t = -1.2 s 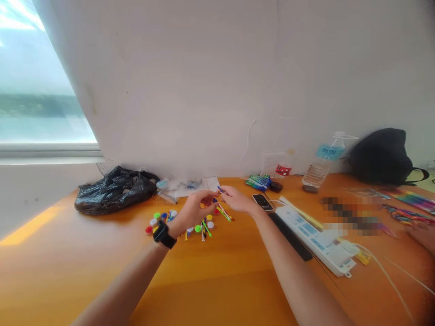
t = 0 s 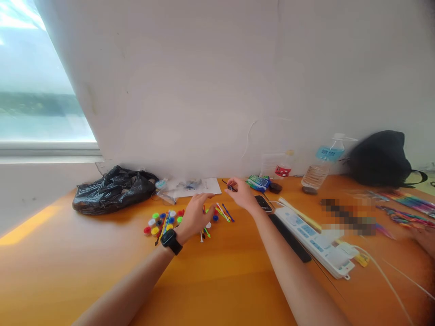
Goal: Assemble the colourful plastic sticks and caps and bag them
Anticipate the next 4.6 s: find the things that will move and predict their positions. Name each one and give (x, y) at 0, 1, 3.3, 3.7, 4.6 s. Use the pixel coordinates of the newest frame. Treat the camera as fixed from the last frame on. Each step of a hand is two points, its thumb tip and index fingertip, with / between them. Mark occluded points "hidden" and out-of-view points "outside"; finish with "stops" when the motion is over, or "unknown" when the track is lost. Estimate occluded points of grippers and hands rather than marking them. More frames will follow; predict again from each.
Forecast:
black plastic stick: (228, 185) (214, 187) hidden hidden hidden
black plastic cap: (230, 187) (210, 193) (215, 225) (215, 225) hidden
left hand: (214, 206)/(216, 198) (211, 196)/(217, 191) (204, 206)/(208, 203) (195, 195)/(197, 193) (169, 221)/(171, 208)
right hand: (225, 189)/(226, 186) (212, 193)/(210, 188) unknown

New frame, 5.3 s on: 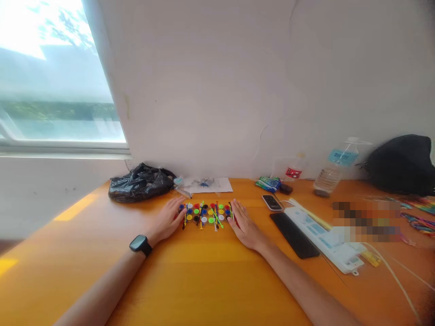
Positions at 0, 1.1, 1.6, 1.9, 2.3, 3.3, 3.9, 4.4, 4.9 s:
yellow plastic cap: (189, 217) (189, 217) (189, 217) (189, 217) (189, 217) (171, 218) (213, 255) stops
left hand: (185, 210)/(187, 199) (185, 209)/(187, 203) (165, 208)/(156, 217) (167, 207)/(161, 217) (174, 218)/(174, 220) (179, 219)/(177, 220) (205, 238)/(204, 237) (184, 215)/(186, 218) (184, 215)/(184, 219)
right hand: (229, 219)/(230, 202) (234, 213)/(231, 205) (241, 215)/(246, 223) (242, 215)/(246, 223) (241, 216)/(246, 223) (243, 220)/(248, 225) stops

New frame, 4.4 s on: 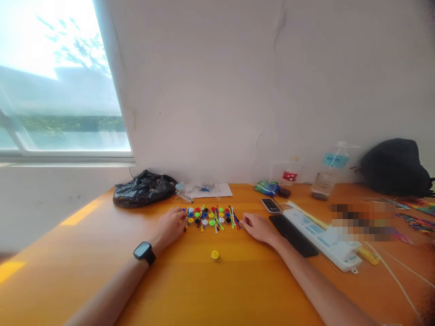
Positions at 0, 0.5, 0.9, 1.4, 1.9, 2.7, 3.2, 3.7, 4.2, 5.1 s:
yellow plastic stick: hidden hidden hidden (196, 228) (220, 251) (219, 253) (218, 253) (219, 253) (219, 254) (214, 252)
left hand: (186, 217)/(187, 220) (186, 218)/(186, 221) (186, 217)/(186, 220) (203, 228)/(203, 231) (216, 254)/(217, 257) (220, 260)/(216, 260) (219, 262)/(214, 262) (220, 263)/(212, 262) (218, 260)/(213, 262) (215, 258)/(211, 263)
right hand: (243, 222)/(248, 226) (243, 222)/(248, 226) (243, 222)/(248, 226) (243, 223)/(249, 226) (243, 222)/(248, 227) (243, 222)/(249, 227) (243, 222)/(248, 226) (243, 222)/(248, 226) (241, 212)/(246, 219) (221, 257)/(224, 253)

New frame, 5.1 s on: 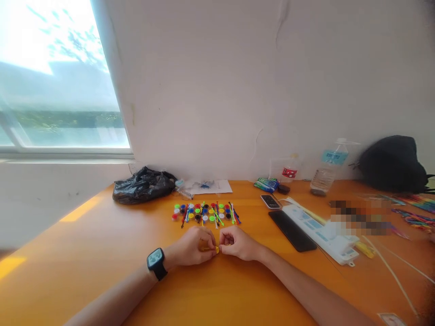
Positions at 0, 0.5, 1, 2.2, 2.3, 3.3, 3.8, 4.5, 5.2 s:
yellow plastic cap: (216, 249) (217, 249) (215, 251) (231, 235) (231, 235) (237, 234) hidden hidden hidden
yellow plastic stick: (215, 247) (217, 248) (214, 251) (229, 235) (229, 235) (233, 232) (229, 231) (222, 231) hidden
red plastic cap: (175, 217) (175, 217) (175, 217) (178, 216) (178, 217) (176, 212) (201, 237) (213, 241) (214, 240)
red plastic stick: (237, 217) (237, 217) (237, 217) hidden hidden hidden (219, 235) (234, 229) (223, 236)
left hand: (215, 253)/(212, 257) (217, 252)/(213, 257) (205, 227)/(203, 233) (184, 215)/(182, 224) (184, 216)/(182, 223) (183, 212)/(181, 217) (205, 242)/(207, 245) (213, 253)/(221, 238) (217, 242)/(218, 245)
right hand: (221, 251)/(225, 248) (221, 252)/(225, 251) (218, 254)/(224, 252) (233, 237)/(233, 236) (232, 237)/(234, 237) (234, 235)/(236, 236) (225, 234)/(220, 229) (226, 226)/(227, 232) (222, 239)/(219, 243)

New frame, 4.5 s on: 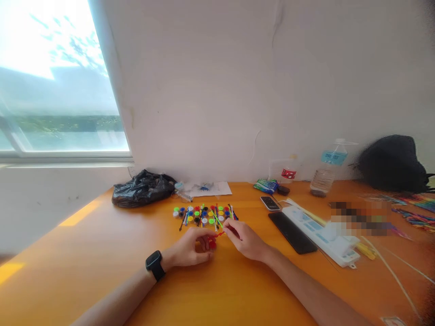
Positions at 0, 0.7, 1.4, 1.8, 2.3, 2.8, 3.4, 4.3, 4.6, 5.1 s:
yellow plastic stick: (221, 234) hidden hidden hidden hidden hidden hidden (228, 253) (226, 255) (226, 256)
red plastic cap: (211, 244) (213, 243) (213, 244) (213, 246) (213, 248) (214, 248) (214, 247) (218, 253) stops
red plastic stick: (232, 231) (222, 239) (219, 243) (217, 245) (217, 247) (216, 248) (214, 247) (218, 252) stops
left hand: (212, 256)/(219, 240) (216, 245)/(217, 248) (213, 245)/(212, 249) (214, 246)/(213, 251) (213, 250)/(211, 253) (213, 252)/(212, 254) (214, 250)/(216, 250) (214, 259)/(218, 252) (209, 253)/(215, 249) (183, 212)/(187, 213)
right hand: (224, 229)/(226, 235) (221, 242)/(218, 246) (224, 246)/(222, 251) (223, 247)/(222, 252) (223, 249)/(222, 253) (224, 249)/(225, 254) (224, 248)/(227, 249) (222, 252)/(218, 237) (219, 248)/(215, 236) (221, 240)/(218, 236)

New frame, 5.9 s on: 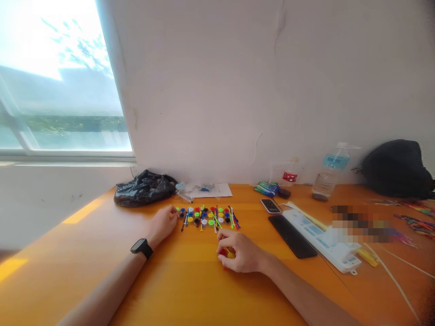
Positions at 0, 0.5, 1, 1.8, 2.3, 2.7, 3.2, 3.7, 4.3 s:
red plastic cap: (224, 253) (232, 247) (231, 247) (231, 246) (231, 246) (232, 247) hidden hidden hidden
white plastic stick: hidden hidden hidden hidden hidden (178, 214) (208, 229) (221, 248) (216, 261)
left hand: (176, 213)/(176, 214) (180, 210)/(185, 212) (186, 214)/(189, 215) (186, 215)/(188, 217) (185, 213)/(186, 216) (184, 209)/(184, 212) (203, 227)/(203, 234) (212, 248)/(216, 251) (211, 246)/(213, 243)
right hand: (223, 258)/(225, 259) (233, 254)/(236, 253) (225, 248)/(231, 251) (223, 248)/(230, 251) (224, 248)/(230, 251) (226, 250)/(233, 251) (223, 241)/(216, 232) (223, 243)/(219, 245) (220, 251)/(216, 256)

